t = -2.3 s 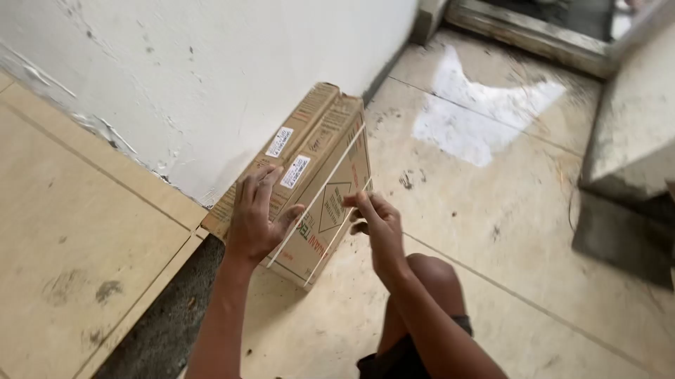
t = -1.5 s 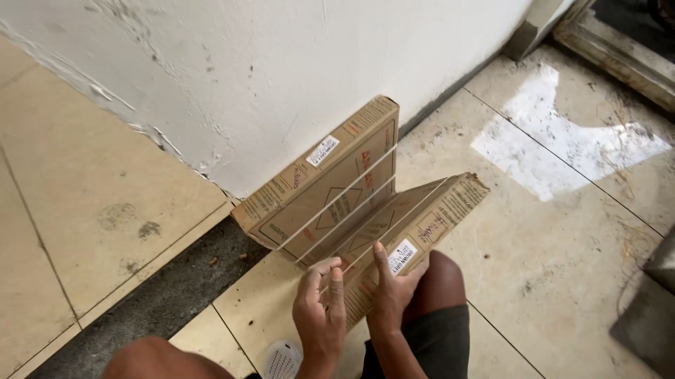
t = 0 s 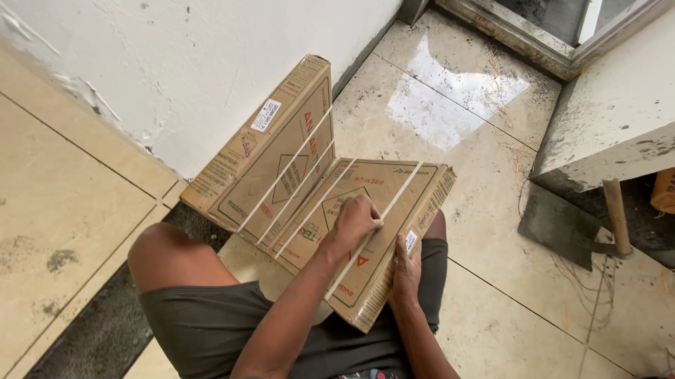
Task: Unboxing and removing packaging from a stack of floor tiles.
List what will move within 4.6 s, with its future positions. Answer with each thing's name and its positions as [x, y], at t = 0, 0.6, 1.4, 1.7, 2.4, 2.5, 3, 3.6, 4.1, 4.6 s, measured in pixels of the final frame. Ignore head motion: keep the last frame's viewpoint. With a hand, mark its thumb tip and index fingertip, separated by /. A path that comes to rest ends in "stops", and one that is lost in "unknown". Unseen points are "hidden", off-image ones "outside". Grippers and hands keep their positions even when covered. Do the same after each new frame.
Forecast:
pair of white plastic straps: [378, 221] [375, 227] [379, 224] [377, 225] [377, 220] [366, 209] [315, 204] [322, 200] stops
left hand: [381, 223]/[381, 221] [374, 235]/[377, 213] [376, 239]/[385, 219] [378, 233]/[380, 222] [379, 216]/[375, 216] [372, 200]/[369, 199] [315, 197]/[315, 198] [321, 200]/[316, 198] [321, 208]/[318, 203] [318, 203]/[318, 201]

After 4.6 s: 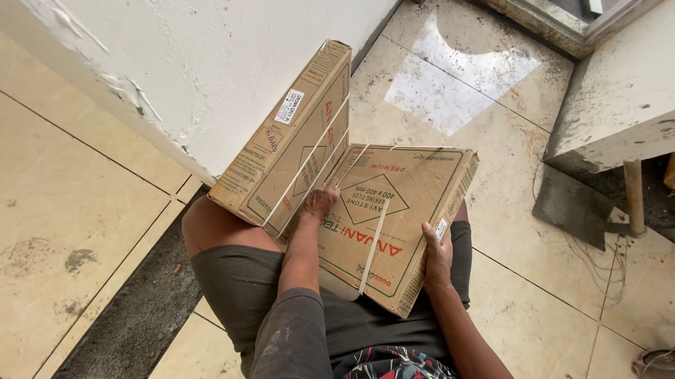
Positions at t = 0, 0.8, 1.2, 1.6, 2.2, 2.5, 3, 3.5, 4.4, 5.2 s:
brown cardboard tile box: [394, 216] [395, 218] [399, 216] [398, 217] [397, 209] [388, 209] [384, 204] [381, 192] [381, 191] [384, 185]
brown cardboard tile box: [293, 142] [293, 142] [293, 142] [293, 142] [293, 142] [293, 142] [293, 142] [293, 142] [293, 142] [316, 155]
pair of white plastic straps: [335, 189] [328, 185] [324, 196] [365, 235] outside outside hidden hidden hidden outside
left hand: [332, 191]/[332, 189] [335, 195]/[325, 189] [326, 208]/[322, 211] [377, 230]/[356, 225] outside outside [180, 295]/[171, 300] [339, 255]/[345, 244] [326, 242]/[329, 234] [247, 216]/[248, 214]
right hand: [426, 226]/[431, 217] [428, 225]/[436, 216] [430, 224]/[442, 211] [427, 226]/[439, 213] [423, 222]/[433, 206] [408, 214]/[423, 201] [401, 194]/[413, 186] [370, 160]/[425, 144] [379, 159]/[400, 120] [376, 144]/[392, 111]

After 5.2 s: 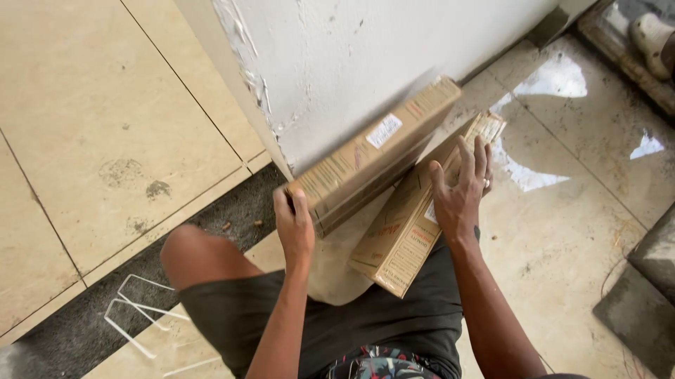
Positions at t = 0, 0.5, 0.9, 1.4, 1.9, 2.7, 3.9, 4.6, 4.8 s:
brown cardboard tile box: [427, 205] [435, 222] [449, 220] [451, 222] [453, 225] stops
brown cardboard tile box: [374, 156] [390, 189] [395, 197] [406, 199] [409, 201] [403, 204] stops
pair of white plastic straps: [366, 180] [366, 180] [366, 180] [373, 192] [375, 191] [380, 183] [378, 181] [323, 212] [346, 199]
left hand: [296, 188]/[295, 187] [328, 240]/[326, 232] [357, 276]/[353, 264] [381, 192]/[380, 188] [381, 187]/[378, 194] [390, 174]/[387, 181] [374, 182]/[375, 190] [317, 200]/[323, 197] [349, 194]/[350, 192]
right hand: [433, 165]/[459, 140] [442, 177]/[500, 150] [425, 185]/[487, 151] [425, 187]/[479, 152] [425, 190]/[480, 154] [425, 192]/[477, 158] [431, 191]/[480, 160] stops

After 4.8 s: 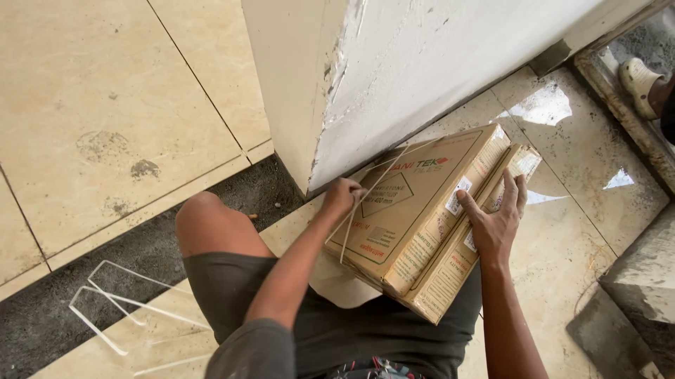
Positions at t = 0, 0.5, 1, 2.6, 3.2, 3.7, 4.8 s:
brown cardboard tile box: [417, 207] [421, 207] [421, 205] [434, 204] [429, 200] [430, 202] [437, 152]
pair of white plastic straps: [359, 196] [359, 194] [356, 192] [352, 215] [254, 249] [123, 294] [131, 287]
left hand: [359, 192]/[360, 191] [366, 195]/[363, 193] [372, 189]/[362, 199] [348, 192]/[356, 209] unknown
right hand: [459, 196]/[508, 172] [459, 196]/[509, 172] [460, 196]/[510, 172] [474, 196]/[523, 175] [476, 195]/[521, 173] [478, 199]/[513, 174] [477, 203]/[507, 173]

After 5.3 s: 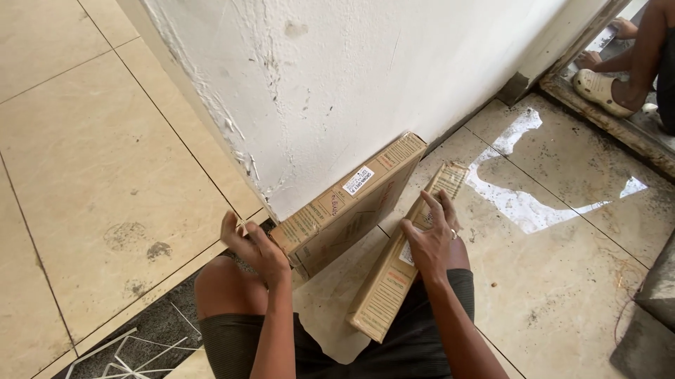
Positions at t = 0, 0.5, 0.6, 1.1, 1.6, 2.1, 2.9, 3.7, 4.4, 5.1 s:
brown cardboard tile box: [406, 253] [414, 251] [415, 250] [411, 250] [411, 250] [409, 249] [409, 251] [403, 245] [402, 240] [403, 237]
left hand: [251, 230]/[233, 216] [353, 289]/[367, 284] [357, 302]/[368, 294] [369, 337]/[368, 316] [377, 328]/[372, 309] [372, 340]/[366, 296] [372, 321]/[369, 288] [376, 338]/[367, 318] [368, 336]/[340, 297] [329, 337]/[313, 311]
right hand: [404, 224]/[423, 195] [405, 221]/[425, 195] [407, 223]/[428, 196] [408, 220]/[429, 199] [409, 220]/[425, 201] [408, 222]/[423, 203] [408, 222]/[422, 203] [403, 218]/[408, 199] [386, 214]/[389, 216] [394, 211]/[394, 211]

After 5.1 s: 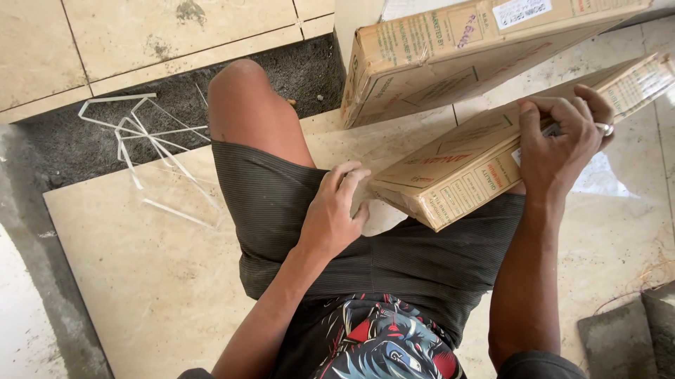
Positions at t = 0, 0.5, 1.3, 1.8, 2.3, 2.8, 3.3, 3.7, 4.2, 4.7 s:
brown cardboard tile box: [512, 149] [529, 142] [491, 135] [502, 148] [515, 153] [513, 157] [514, 158] [532, 154] [532, 162] [518, 164]
left hand: [368, 205]/[367, 171] [435, 204]/[431, 181] [429, 205]/[426, 202] [443, 201]/[438, 200] [442, 202]/[434, 196] [471, 201]/[457, 180] [472, 192]/[452, 168] [489, 213]/[467, 164] [487, 218]/[472, 169] [485, 219]/[470, 172]
right hand: [528, 112]/[527, 112] [534, 109]/[529, 107] [536, 136]/[524, 125] [529, 134]/[518, 125] [522, 130]/[512, 123] [519, 124]/[512, 118] [531, 126]/[521, 117] [584, 140]/[588, 133] [673, 115]/outside [640, 104]/[653, 93]

